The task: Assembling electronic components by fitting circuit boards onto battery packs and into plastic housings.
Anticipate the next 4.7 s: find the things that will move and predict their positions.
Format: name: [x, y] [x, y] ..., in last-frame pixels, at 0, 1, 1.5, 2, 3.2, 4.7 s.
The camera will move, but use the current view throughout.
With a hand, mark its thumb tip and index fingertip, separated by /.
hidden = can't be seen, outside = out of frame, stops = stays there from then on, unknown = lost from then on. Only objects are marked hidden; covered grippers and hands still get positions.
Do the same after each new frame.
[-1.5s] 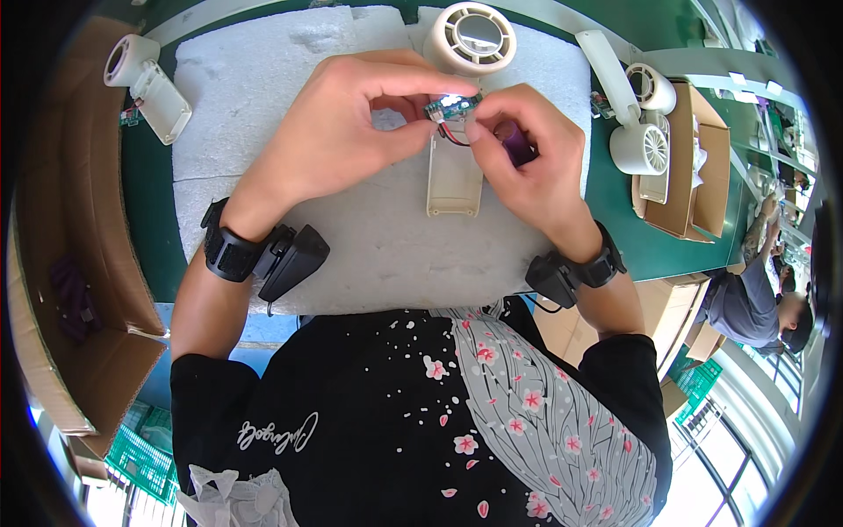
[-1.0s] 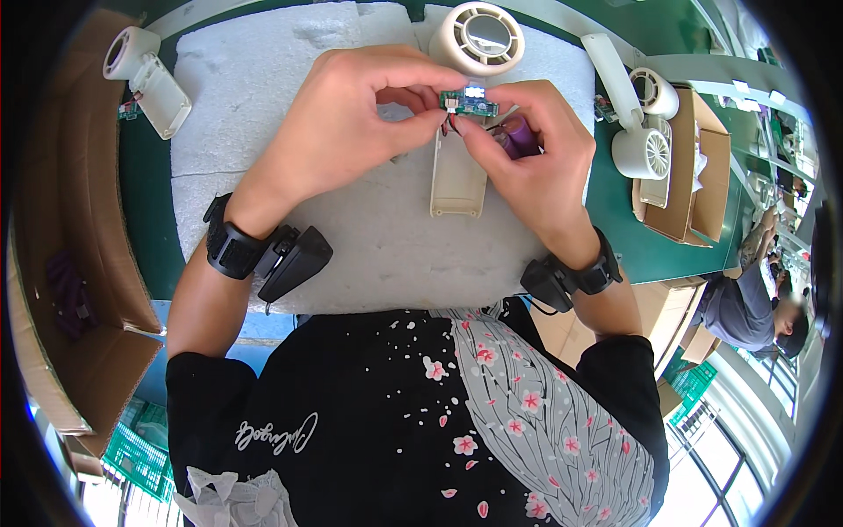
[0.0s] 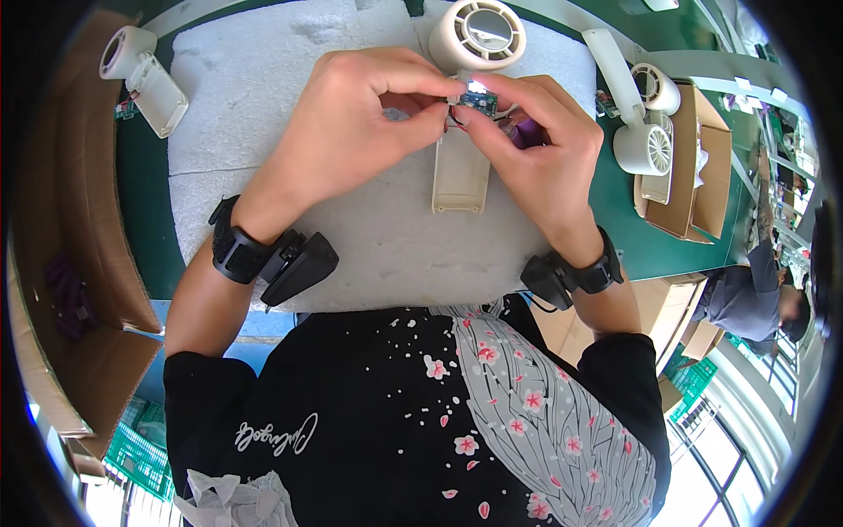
white handheld fan housing: [466, 112] [475, 120] [471, 108] [506, 60] [538, 43] [553, 7]
purple battery pack: [526, 132] [537, 153] [537, 129] [568, 120] [584, 91] [605, 80]
small green circuit board: [474, 99] [475, 120] [488, 107] [500, 66] [536, 37] [553, 1]
left hand: [430, 111]/[461, 83] [448, 140]/[464, 95] [455, 113]/[483, 92] [468, 79]/[515, 62] [514, 53]/[543, 33] [531, 6]/outside
right hand: [466, 114]/[480, 77] [484, 129]/[490, 105] [484, 122]/[502, 84] [571, 149]/[560, 94] [607, 114]/[619, 120] [596, 89]/[586, 56]

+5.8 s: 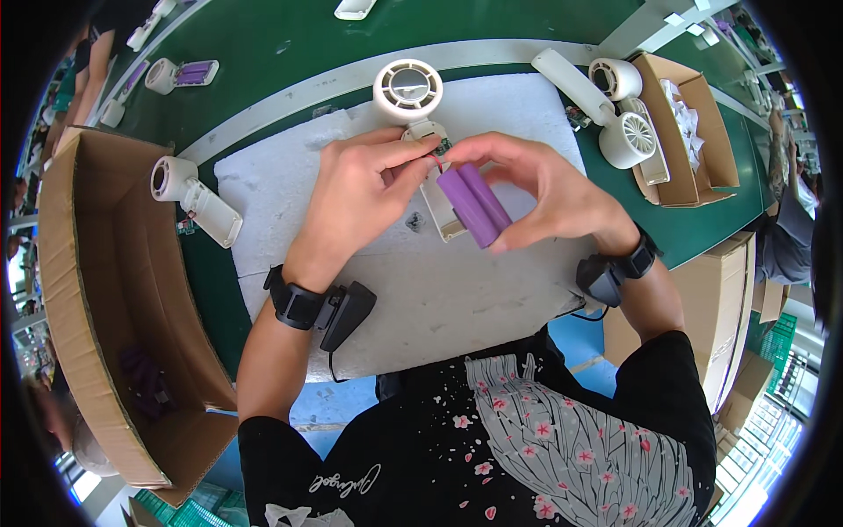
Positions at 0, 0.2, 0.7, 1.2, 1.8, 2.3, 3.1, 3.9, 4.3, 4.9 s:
white handheld fan housing: [425, 152] [377, 176] [373, 177] [370, 177] [329, 194] [268, 268] hidden hidden hidden hidden
purple battery pack: [474, 204] [441, 218] [418, 218] [414, 215] [359, 237] [308, 315] hidden hidden hidden hidden
small green circuit board: [439, 149] [439, 153] [438, 157] [433, 158] [417, 166] [409, 173] hidden hidden hidden hidden
white handheld fan housing: [356, 7] [356, 7] [356, 7] [356, 7] [356, 7] [356, 7] [342, 157] [401, 307] [407, 287] [418, 270]
left hand: [426, 161]/[437, 136] [424, 165]/[436, 141] [422, 171]/[433, 147] [422, 175]/[432, 148] [427, 202]/[429, 148] [416, 196]/[412, 139] [334, 172]/[320, 150] [131, 388]/[126, 390] [133, 376]/[131, 366] [142, 369]/[142, 362]
right hand: [497, 255]/[449, 160] [479, 255]/[442, 169] [470, 249]/[443, 191] [472, 243]/[449, 205] [457, 241]/[425, 173] [451, 244]/[413, 179] [420, 180]/[441, 159] [451, 328]/[465, 319] [454, 320]/[468, 308] [452, 323]/[466, 311]

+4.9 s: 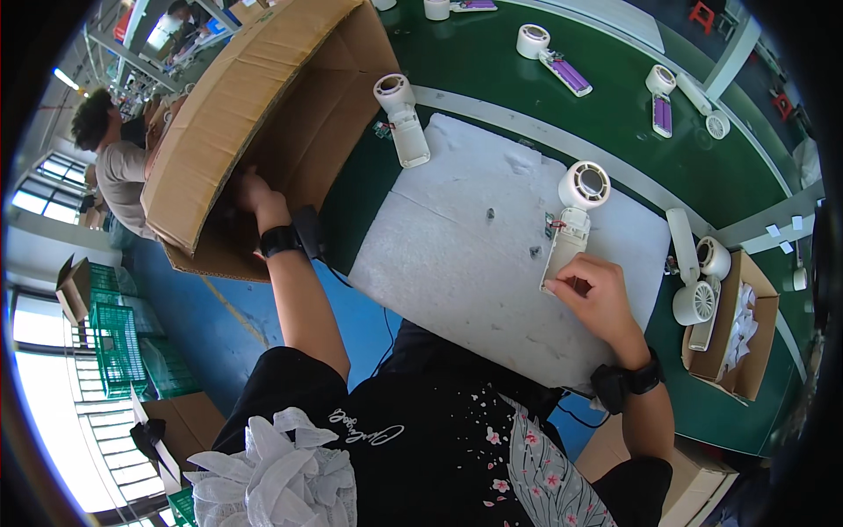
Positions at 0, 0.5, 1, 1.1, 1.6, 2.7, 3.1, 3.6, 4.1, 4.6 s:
white handheld fan housing: [573, 224] [571, 227] [570, 228] [573, 229] [575, 227] [594, 235] stops
purple battery pack: hidden hidden hidden hidden [352, 175] [618, 249] [605, 258] [606, 261] [601, 266] [601, 266]
small green circuit board: [551, 225] [551, 225] [551, 225] [551, 225] [551, 225] [575, 226] [569, 233] [571, 238] [571, 243] [578, 246]
left hand: [251, 162]/[251, 161] [285, 160]/[260, 159] [300, 172]/[277, 169] [312, 166]/[288, 158] [359, 180]/[344, 155] [579, 242]/[586, 227] [574, 248]/[582, 234] [564, 241]/[579, 236] [559, 239]/[580, 240] [573, 252]/[587, 247]
right hand: [550, 286]/[563, 284] [550, 286]/[563, 285] [550, 286]/[562, 285] [551, 287]/[563, 287] [554, 285]/[566, 284] [597, 237]/[614, 231] [585, 246]/[592, 241] [585, 252]/[592, 240] [582, 256]/[589, 244] [585, 259]/[594, 238]

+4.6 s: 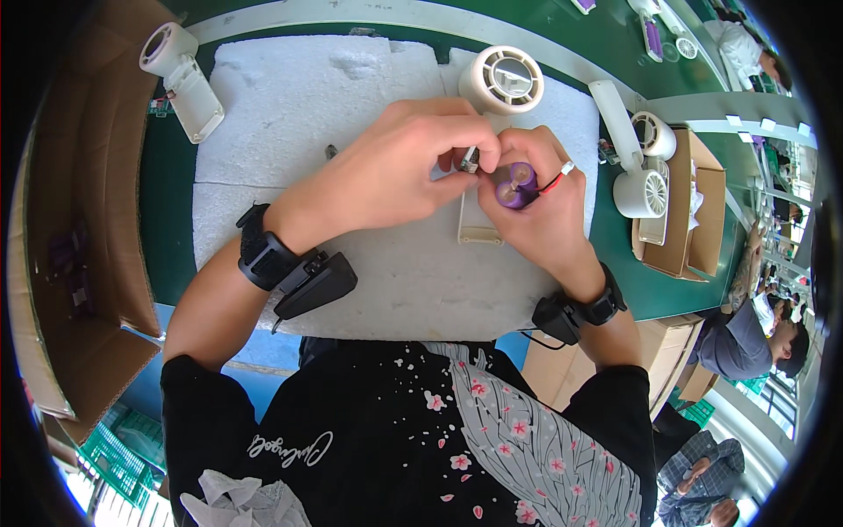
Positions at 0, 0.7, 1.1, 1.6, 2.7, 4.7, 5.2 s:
purple battery pack: [515, 186] [516, 178] [516, 189] [539, 189] [541, 198] [507, 217] [509, 212]
small green circuit board: [469, 161] [472, 162] [465, 135] [461, 133] [467, 137] [493, 139] [506, 139]
left hand: [462, 176]/[485, 166] [500, 187]/[494, 166] [495, 143]/[473, 154] [500, 155]/[476, 153] [480, 161]/[488, 147] [462, 154]/[504, 126] [470, 151]/[505, 121]
right hand: [485, 178]/[494, 146] [491, 183]/[500, 103] [489, 176]/[504, 114] [509, 163]/[509, 158] [501, 170]/[501, 157] [494, 180]/[495, 157] [502, 161]/[517, 126]

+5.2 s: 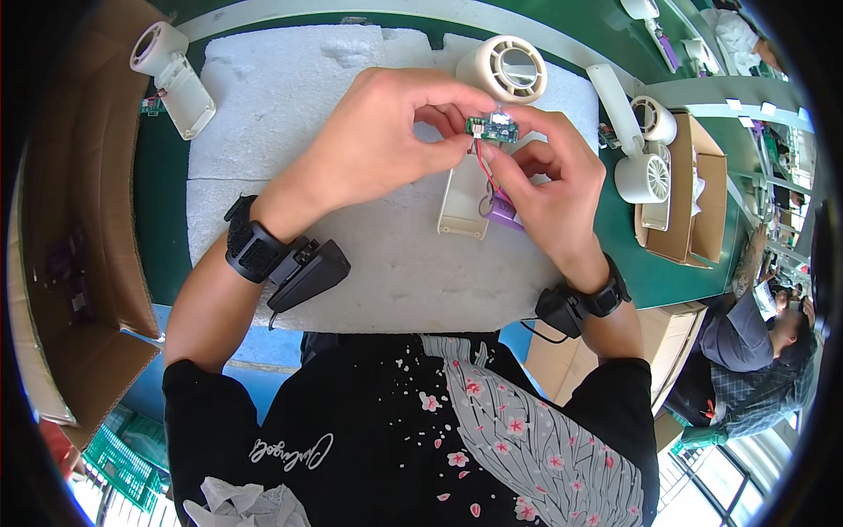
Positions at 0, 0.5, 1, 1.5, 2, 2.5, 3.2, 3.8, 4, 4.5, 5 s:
white handheld fan housing: [483, 137] [483, 137] [483, 137] [475, 140] [473, 139] [473, 142] [473, 143] [447, 130] [427, 159] [397, 214] [426, 212]
purple battery pack: [502, 208] [502, 208] [502, 208] [502, 208] [502, 208] [502, 208] [502, 208] [502, 208] [502, 208] [492, 235] [471, 270]
small green circuit board: [493, 128] [494, 132] [493, 132] [485, 129] [482, 137] [477, 139] [475, 134] [447, 124] [436, 149] [401, 197] [424, 199]
left hand: [455, 142]/[491, 109] [452, 141]/[483, 122] [459, 140]/[479, 124] [455, 151]/[482, 114] [447, 155]/[490, 118] [447, 156]/[483, 122] [451, 149]/[475, 115] [432, 144]/[462, 115] [411, 161]/[457, 129] [389, 223]/[428, 195] [409, 229]/[448, 203]
right hand: [489, 151]/[505, 113] [486, 148]/[499, 112] [483, 146]/[494, 112] [485, 141]/[496, 121] [484, 148]/[489, 128] [484, 148]/[485, 123] [484, 144]/[491, 123] [470, 131]/[478, 112] [460, 142]/[474, 133] [466, 217]/[472, 200] [461, 339]/[461, 316]

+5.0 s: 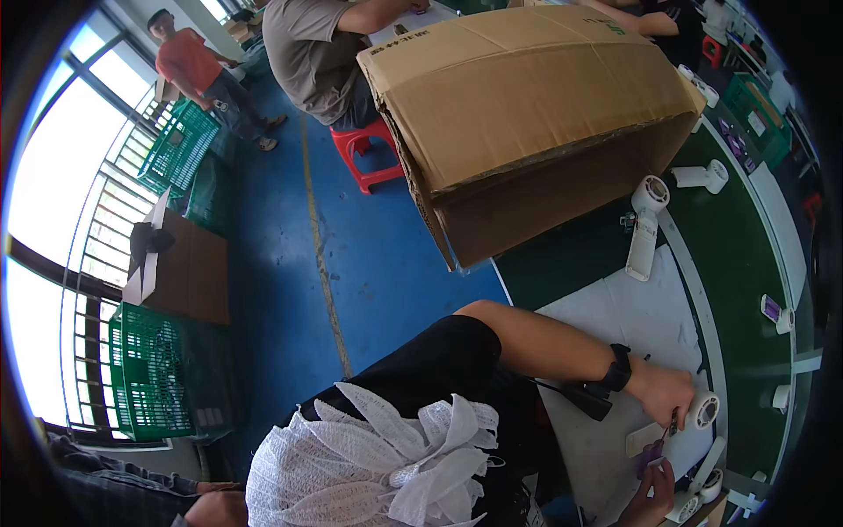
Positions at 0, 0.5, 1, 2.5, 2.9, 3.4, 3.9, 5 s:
white handheld fan housing: [672, 426] [671, 427] [672, 429] [687, 405] [707, 389] stops
purple battery pack: [649, 457] [651, 454] [650, 457] [674, 435] [674, 435] [682, 430] [685, 430] [667, 407]
small green circuit board: [674, 422] [675, 421] [674, 425] [686, 402] [707, 389] stops
white adhesive backing paper: hidden hidden hidden [703, 449] [760, 404] stops
left hand: [661, 425]/[676, 429] [662, 427]/[677, 431] [662, 429]/[677, 433] [679, 405]/[693, 411] [698, 385]/[713, 389] [694, 383]/[710, 382] [693, 391]/[709, 386] [696, 382]/[707, 386]
right hand: [653, 469]/[655, 463] [647, 466]/[647, 470] [653, 468]/[651, 469] [701, 454]/[700, 456] [711, 417]/[727, 405] [700, 427]/[702, 402] [686, 452]/[703, 406] [663, 422]/[688, 405]

